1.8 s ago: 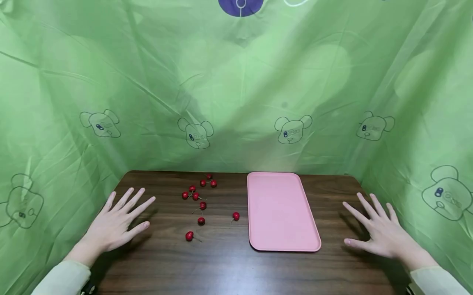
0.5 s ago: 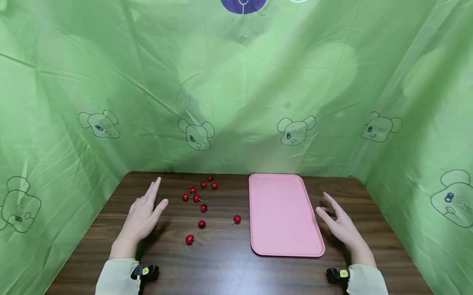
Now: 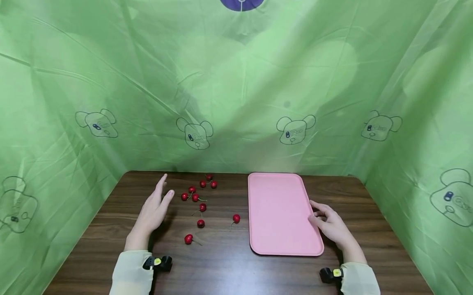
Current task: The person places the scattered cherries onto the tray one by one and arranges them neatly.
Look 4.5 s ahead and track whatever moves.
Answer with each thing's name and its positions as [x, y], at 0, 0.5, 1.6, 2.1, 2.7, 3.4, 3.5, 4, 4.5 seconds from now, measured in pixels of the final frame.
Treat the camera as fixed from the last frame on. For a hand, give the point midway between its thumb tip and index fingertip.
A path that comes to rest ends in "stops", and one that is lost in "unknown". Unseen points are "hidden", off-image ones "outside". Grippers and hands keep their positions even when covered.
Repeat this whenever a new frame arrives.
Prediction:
pink tray: [282, 212] [273, 212] [263, 213] stops
left hand: [165, 183] [173, 183] [182, 196] [183, 199] [182, 201] [183, 201] [183, 201] [183, 200] [187, 197]
right hand: [309, 210] [301, 211] [292, 211] stops

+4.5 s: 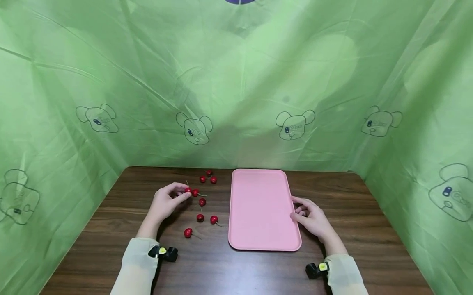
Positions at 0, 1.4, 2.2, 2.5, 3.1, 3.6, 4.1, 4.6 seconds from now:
red cherry: [188, 190] [241, 170] [266, 178] [273, 183] [280, 187] stops
left hand: [186, 192] [241, 171] [267, 180] [275, 185] [281, 189] stops

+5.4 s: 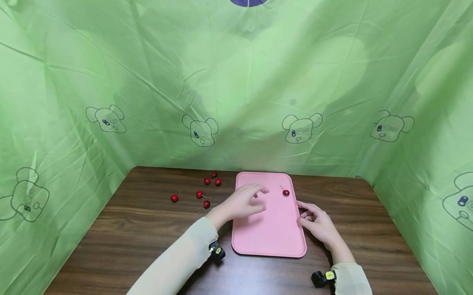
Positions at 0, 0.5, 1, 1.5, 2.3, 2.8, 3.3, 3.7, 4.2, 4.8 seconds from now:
left hand: [266, 200] [234, 191] [195, 176] [174, 181] [167, 189] [169, 193] [171, 196] [172, 198] stops

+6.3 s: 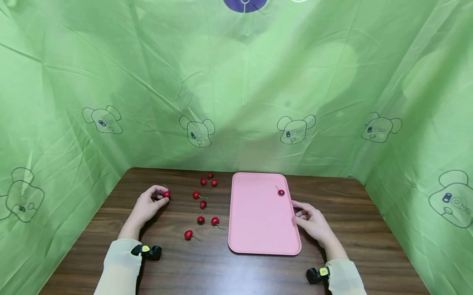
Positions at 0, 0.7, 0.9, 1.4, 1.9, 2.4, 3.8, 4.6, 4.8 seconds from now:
red cherry: [166, 194] [167, 187] [169, 184] [181, 177] [202, 172] [223, 173] [259, 182] [269, 190] [269, 191]
left hand: [165, 196] [166, 188] [168, 186] [181, 178] [201, 173] [223, 174] [259, 184] [269, 191] [269, 192]

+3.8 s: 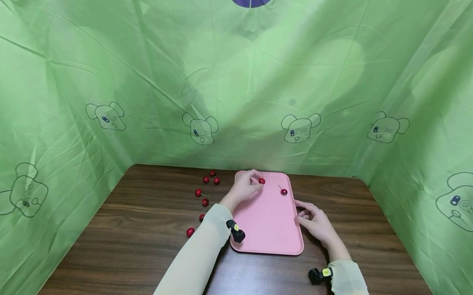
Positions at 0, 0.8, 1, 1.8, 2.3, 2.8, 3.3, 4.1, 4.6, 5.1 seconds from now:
red cherry: [262, 181] [272, 189] stops
left hand: [262, 183] [272, 191] [272, 192] [272, 191] [271, 192] [263, 185] [230, 196] [191, 196] [189, 221] [189, 232]

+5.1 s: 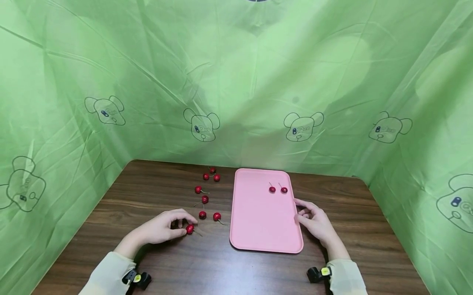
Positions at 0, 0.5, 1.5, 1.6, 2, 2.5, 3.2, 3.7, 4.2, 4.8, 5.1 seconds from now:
red cherry: [190, 229] [190, 231] [200, 205] [203, 200] [219, 187] [242, 178] [258, 185] stops
left hand: [189, 229] [189, 234] [198, 209] [202, 204] [219, 191] [243, 180] [259, 187] [260, 188] [260, 188] [257, 182] [244, 176]

